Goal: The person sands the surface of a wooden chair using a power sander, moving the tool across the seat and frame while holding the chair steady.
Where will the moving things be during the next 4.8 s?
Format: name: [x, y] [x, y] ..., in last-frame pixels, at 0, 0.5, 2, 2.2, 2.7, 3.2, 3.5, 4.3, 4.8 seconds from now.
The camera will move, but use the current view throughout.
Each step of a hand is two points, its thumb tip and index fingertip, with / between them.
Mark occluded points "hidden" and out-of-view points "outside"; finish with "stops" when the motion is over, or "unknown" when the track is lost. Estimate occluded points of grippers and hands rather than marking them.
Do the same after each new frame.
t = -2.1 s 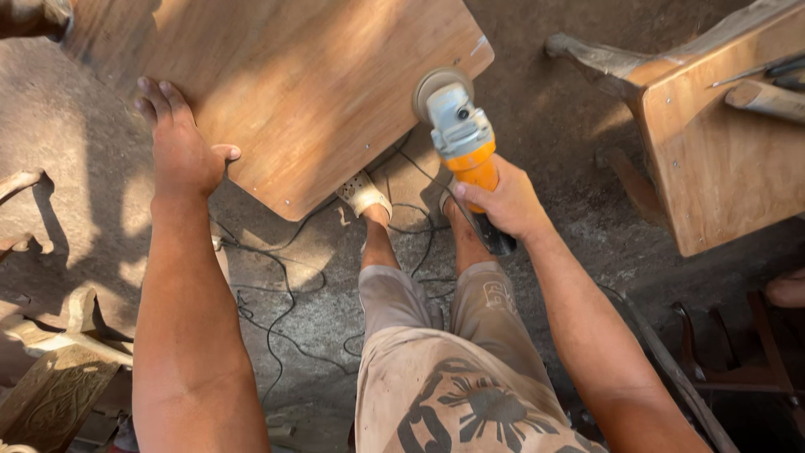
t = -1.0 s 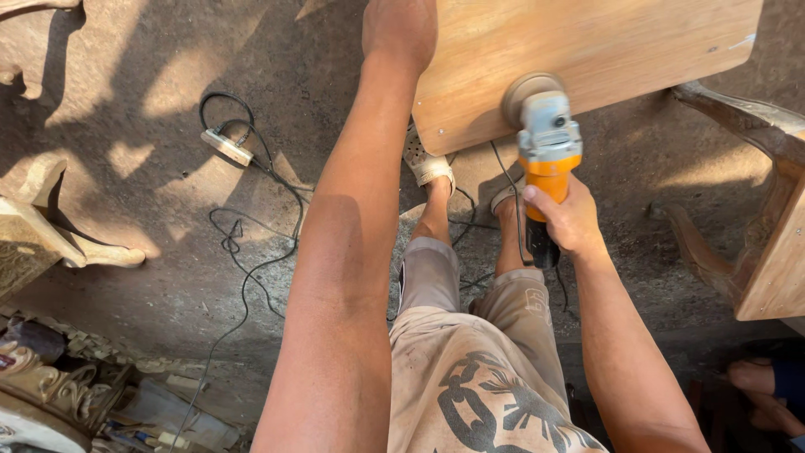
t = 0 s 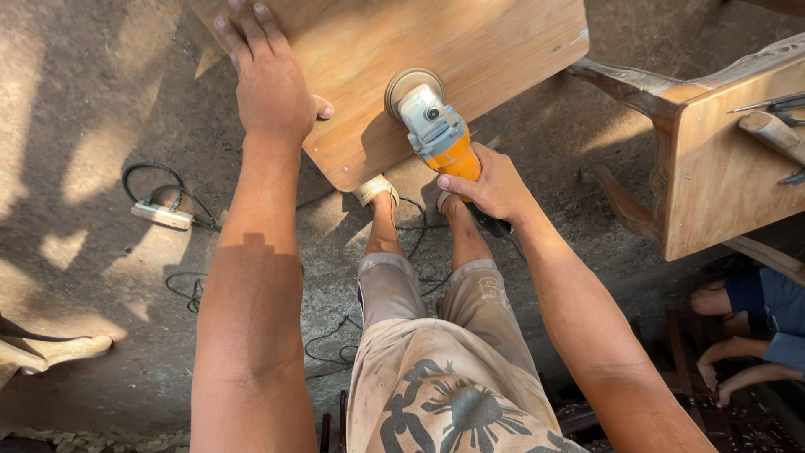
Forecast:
orange and grey power sander: [449, 152] [494, 127] [407, 165] [351, 185] [536, 86] [347, 178] [405, 108] outside outside
left hand: [333, 111]/[255, 9] [331, 116]/[249, 12] [288, 71]/[273, 36] [277, 62]/[270, 28] [350, 137]/[319, 82] [355, 249]/[337, 213] [325, 207]/[292, 171] [417, 46]/outside [413, 61]/outside
right hand: [441, 182]/[455, 161] [489, 159]/[500, 142] [404, 197]/[416, 171] [354, 217]/[368, 190] [519, 107]/[515, 113] [352, 205]/[368, 172] [396, 143]/[416, 119] outside outside

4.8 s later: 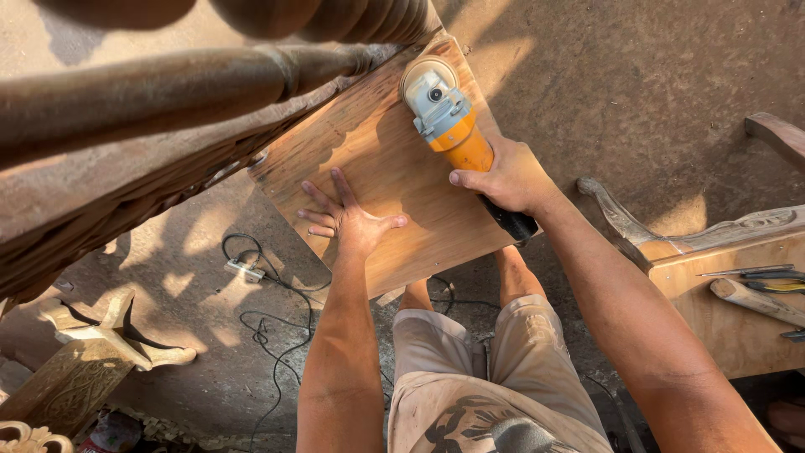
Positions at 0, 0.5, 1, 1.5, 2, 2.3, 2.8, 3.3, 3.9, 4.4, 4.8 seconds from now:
orange and grey power sander: [457, 136] [464, 124] [453, 122] [461, 125] [458, 141] [452, 159] [458, 185] [409, 149] [407, 130] [414, 128] [408, 139]
left hand: [408, 219]/[333, 166] [408, 217]/[333, 164] [406, 215]/[330, 164] [407, 218]/[333, 164] [405, 218]/[331, 165] [406, 218]/[329, 165] [405, 219]/[329, 166] [408, 190]/[416, 196] [400, 156]/[431, 161] [409, 155]/[438, 165] [408, 162]/[435, 167]
right hand: [454, 176]/[469, 144] [459, 171]/[474, 140] [450, 171]/[465, 135] [455, 172]/[472, 138] [449, 189]/[462, 155] [442, 191]/[460, 160] [453, 219]/[466, 195] [406, 194]/[425, 173] [406, 170]/[428, 160] [416, 171]/[432, 157] [411, 180]/[430, 163]

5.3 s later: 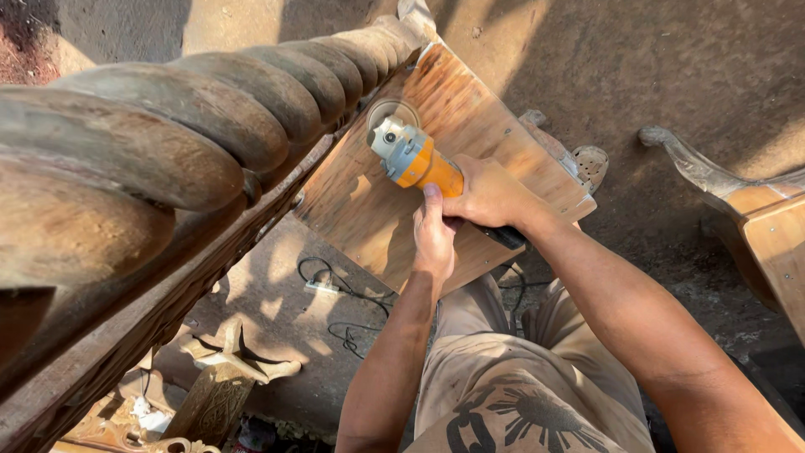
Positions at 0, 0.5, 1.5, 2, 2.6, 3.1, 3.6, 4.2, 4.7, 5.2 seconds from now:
orange and grey power sander: [419, 165] [452, 150] [461, 190] [507, 194] [499, 172] [497, 225] [406, 181] [387, 162] [402, 149] [405, 153]
left hand: [425, 190]/[459, 184] [463, 169]/[490, 164] [466, 207]/[486, 199] [508, 212]/[507, 227] [499, 191]/[504, 204] [499, 243]/[504, 244] [412, 203]/[438, 196] [386, 181]/[411, 170] [401, 169]/[430, 170] [409, 176]/[438, 175]
right hand: [433, 204]/[450, 180] [458, 186]/[464, 139] [460, 222]/[469, 187] [496, 227]/[508, 203] [491, 209]/[506, 188] [494, 258]/[508, 226] [414, 224]/[435, 197] [395, 209]/[410, 184] [397, 196]/[418, 178] [408, 200]/[425, 181]

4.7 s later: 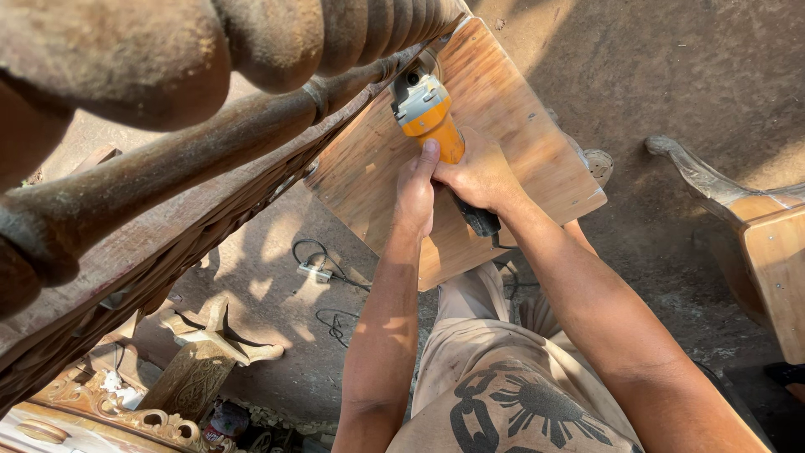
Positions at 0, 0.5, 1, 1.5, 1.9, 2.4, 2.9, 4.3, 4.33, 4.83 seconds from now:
orange and grey power sander: [430, 122] [433, 127] [439, 131] [449, 129] [409, 169] [460, 138] [385, 143] [485, 118] [495, 122] [538, 226]
left hand: [426, 143]/[452, 149] [434, 150]/[460, 155] [440, 152]/[463, 155] [451, 151]/[473, 155] [411, 184]/[435, 182] [460, 159]/[479, 161] [381, 163]/[405, 154] [482, 141]/[500, 153] [491, 147]/[497, 152] outside
right hand: [423, 165]/[442, 152] [433, 171]/[449, 156] [438, 168]/[453, 155] [443, 174]/[457, 147] [415, 202]/[432, 180] [448, 170]/[461, 152] [395, 188]/[414, 168] [483, 161]/[502, 148] [493, 165]/[507, 153] [543, 259]/[550, 243]

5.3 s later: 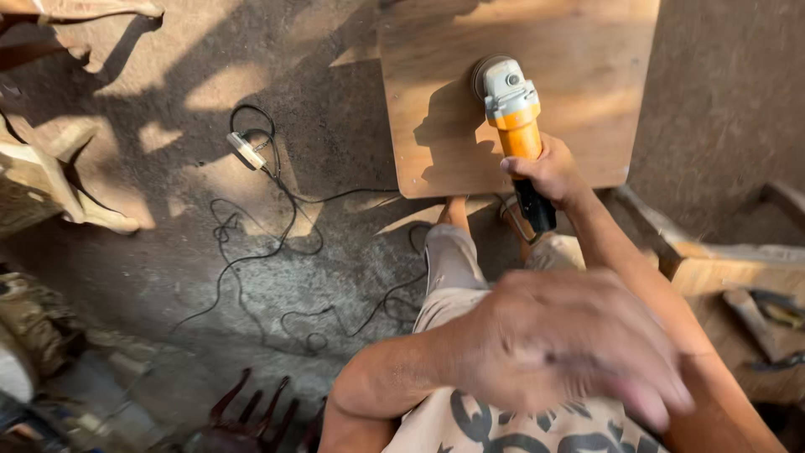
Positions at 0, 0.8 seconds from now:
orange and grey power sander: [518, 127] [465, 67]
left hand: [643, 330]/[642, 316] [460, 77]/[478, 94]
right hand: [499, 176]/[503, 167] [461, 104]/[464, 104]

